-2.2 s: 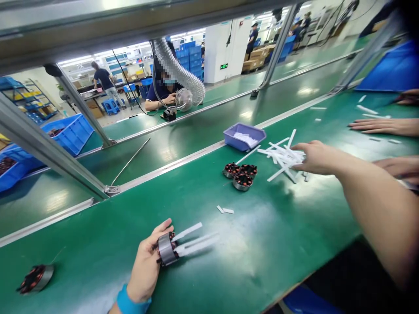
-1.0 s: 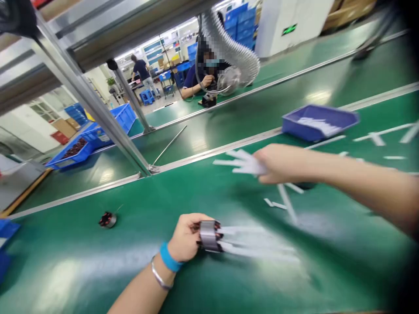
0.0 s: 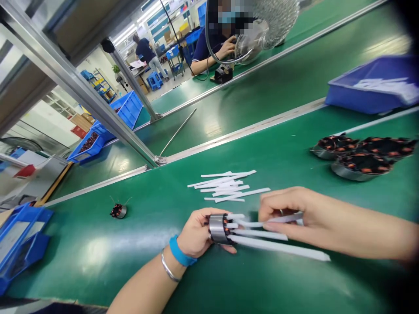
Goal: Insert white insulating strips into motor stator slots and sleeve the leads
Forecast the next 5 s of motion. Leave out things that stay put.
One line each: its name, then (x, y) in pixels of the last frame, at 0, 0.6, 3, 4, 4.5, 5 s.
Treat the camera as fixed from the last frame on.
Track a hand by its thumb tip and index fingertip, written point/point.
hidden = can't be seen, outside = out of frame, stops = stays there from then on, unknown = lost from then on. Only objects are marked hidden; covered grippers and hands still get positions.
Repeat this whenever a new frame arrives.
motor stator with copper windings: (219, 229) (236, 229) hidden hidden hidden hidden
motor stator with copper windings: (118, 211) (118, 211) (117, 215) (227, 225) (225, 229) (225, 238)
white insulating strip: (272, 221) (254, 223) hidden hidden hidden hidden
left hand: (230, 229)/(232, 218) (236, 231)/(236, 213) (129, 222)/(123, 204) (227, 237)/(225, 207) (224, 231)/(225, 212) (225, 235)/(226, 223)
right hand: (267, 227)/(284, 237) (238, 227)/(248, 232) unknown

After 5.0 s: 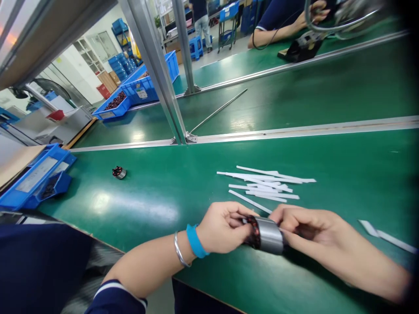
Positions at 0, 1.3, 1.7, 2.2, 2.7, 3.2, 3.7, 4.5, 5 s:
motor stator with copper windings: (265, 235) (260, 222) (269, 228) (268, 226) (271, 236) (260, 239) (249, 223) (266, 236) (268, 248)
white insulating strip: (251, 201) (317, 234) (308, 231) (301, 231) (296, 236) (302, 236) (305, 240) hidden hidden
white insulating strip: hidden hidden hidden hidden hidden hidden (303, 228) (287, 231) (315, 263)
left hand: (258, 231)/(260, 220) (249, 229)/(267, 211) (265, 238)/(268, 212) (266, 233)/(264, 209) (260, 234)/(262, 227) (273, 251)/(261, 219) (261, 232)/(261, 218) (269, 238)/(257, 226) (268, 248)/(256, 238)
right hand: (269, 224)/(291, 243) (302, 232)/(307, 245) (284, 225)/(288, 234) (273, 226)/(277, 234) (269, 231)/(274, 239) (278, 217)/(283, 223) (301, 228)/(312, 240) (270, 231)/(271, 238) (272, 223)/(289, 240)

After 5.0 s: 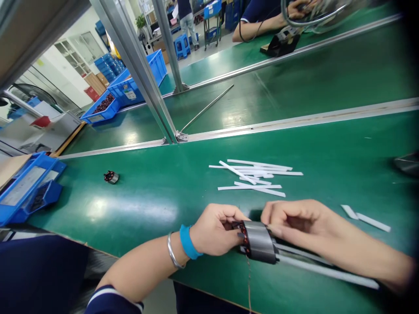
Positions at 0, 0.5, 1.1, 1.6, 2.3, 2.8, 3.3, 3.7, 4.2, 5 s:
motor stator with copper windings: (258, 242) (247, 230) (254, 222) (253, 230) (253, 240) (247, 224) (259, 226) (263, 237) (267, 237) (258, 240)
white insulating strip: hidden (242, 197) (298, 231) (275, 229) (333, 252) hidden hidden hidden hidden hidden
white insulating strip: hidden hidden (270, 190) (270, 190) (270, 190) (307, 225) (296, 222) (288, 235) (285, 232) (305, 240)
left hand: (258, 242)/(247, 233) (257, 235)/(260, 220) (253, 228)/(261, 212) (255, 229)/(258, 218) (260, 238)/(261, 224) (256, 231)/(254, 210) (258, 232)/(259, 210) (252, 231)/(253, 228) (248, 234)/(261, 223) (257, 241)/(258, 227)
right hand: (260, 217)/(277, 232) (250, 197)/(250, 201) (286, 228)/(298, 240) (262, 226)/(277, 243) (265, 197)/(267, 197) (287, 230)/(307, 236) (264, 232)/(273, 228) (258, 231)/(263, 239) (264, 235)/(266, 238) (261, 188)/(261, 189)

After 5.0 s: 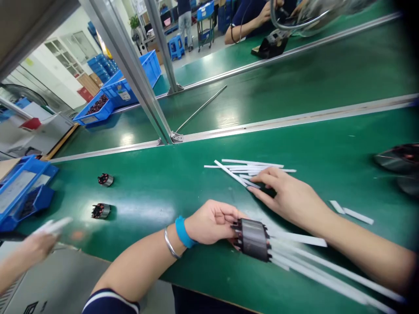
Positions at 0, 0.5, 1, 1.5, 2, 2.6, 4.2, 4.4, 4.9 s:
motor stator with copper windings: (253, 239) (229, 214) (244, 214) (251, 227) (259, 234) (237, 229) hidden hidden hidden
motor stator with copper windings: (105, 180) (105, 180) (105, 180) (105, 180) (105, 180) (105, 180) (127, 177) (173, 173) (205, 169)
motor stator with copper windings: (101, 211) (101, 211) (101, 211) (101, 211) (101, 211) (101, 211) (118, 189) (164, 186) (197, 199)
white insulating strip: hidden (266, 192) (278, 214) (270, 227) hidden hidden hidden hidden hidden
white insulating strip: hidden (232, 189) (232, 189) (232, 189) (232, 189) (232, 189) (232, 189) (232, 189) (242, 203)
left hand: (252, 240)/(253, 226) (243, 219)/(240, 203) (238, 220)/(249, 207) (244, 228)/(248, 215) (244, 233)/(254, 221) (242, 227)/(245, 227) (138, 185)/(132, 174) (180, 190)/(174, 173) (210, 202)/(201, 191)
right hand: (255, 186)/(255, 187) (265, 201)/(277, 206) (260, 209)/(265, 212) (251, 222)/(259, 230) (256, 229)/(260, 230) (279, 236)/(278, 230) (261, 200)/(247, 189) (249, 195)/(231, 194) (254, 202)/(254, 211)

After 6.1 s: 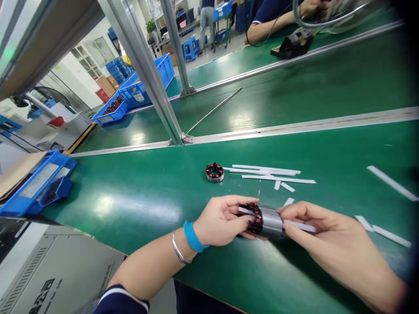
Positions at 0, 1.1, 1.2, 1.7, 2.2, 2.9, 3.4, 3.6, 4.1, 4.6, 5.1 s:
motor stator with copper windings: (265, 222) (255, 232) (252, 223) (253, 218) (256, 222) (269, 228) (262, 239) (258, 234) (251, 224) (270, 227) (264, 239)
white insulating strip: (295, 225) (301, 244) (290, 230) (281, 226) (286, 235) (294, 242) (300, 247) (303, 249) (304, 256) hidden hidden
white insulating strip: hidden hidden hidden (278, 181) (297, 186) (291, 228) (298, 236) (311, 232) (323, 240) hidden hidden
white insulating strip: hidden hidden hidden hidden hidden hidden hidden hidden (290, 189) (305, 232) (303, 240)
left hand: (264, 223)/(262, 202) (256, 231)/(250, 223) (256, 229)/(244, 216) (254, 223)/(246, 206) (253, 224)/(249, 208) (259, 232)/(263, 214) (256, 243)/(264, 227) (258, 240)/(262, 223) (260, 231)/(255, 212) (260, 237)/(266, 212) (258, 238)/(261, 230)
right hand: (274, 217)/(280, 224) (284, 186)/(283, 189) (288, 186)/(286, 189) (292, 192)/(285, 190) (307, 195)/(309, 200) (271, 225)/(276, 237) (264, 233)/(304, 253) (272, 197)/(275, 199) (299, 195)/(304, 199) (282, 223)/(290, 238) (268, 232)/(293, 252)

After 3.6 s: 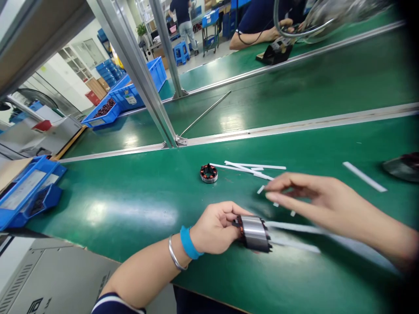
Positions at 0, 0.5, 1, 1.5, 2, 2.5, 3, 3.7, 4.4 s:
motor stator with copper windings: (254, 233) (242, 222) (254, 224) (262, 238) (253, 241) (242, 225) (258, 234) (253, 235) (250, 225)
white insulating strip: (295, 244) (298, 252) hidden hidden hidden hidden hidden hidden hidden
white insulating strip: (301, 228) (312, 234) hidden hidden hidden hidden hidden hidden hidden
white insulating strip: hidden (280, 187) (296, 228) (294, 235) (316, 261) hidden hidden hidden hidden
white insulating strip: hidden hidden (241, 170) (241, 170) (229, 167) (312, 224) (289, 233) (324, 251) hidden
white insulating strip: hidden (257, 165) (257, 165) (257, 165) (257, 165) (257, 165) (257, 165) (250, 165) (307, 229)
left hand: (254, 239)/(257, 221) (255, 229)/(249, 211) (255, 236)/(259, 210) (253, 236)/(256, 228) (262, 245)/(257, 228) (255, 230)/(256, 213) (259, 231)/(261, 221) (257, 238)/(253, 221) (250, 237)/(260, 214)
right hand: (264, 196)/(267, 197) (288, 192)/(293, 196) (274, 221)/(283, 235) (263, 230)/(286, 248) (235, 168)/(235, 169) (322, 226)/(330, 237) (266, 229)/(275, 240) (253, 168)/(253, 165) (287, 238)/(302, 244)

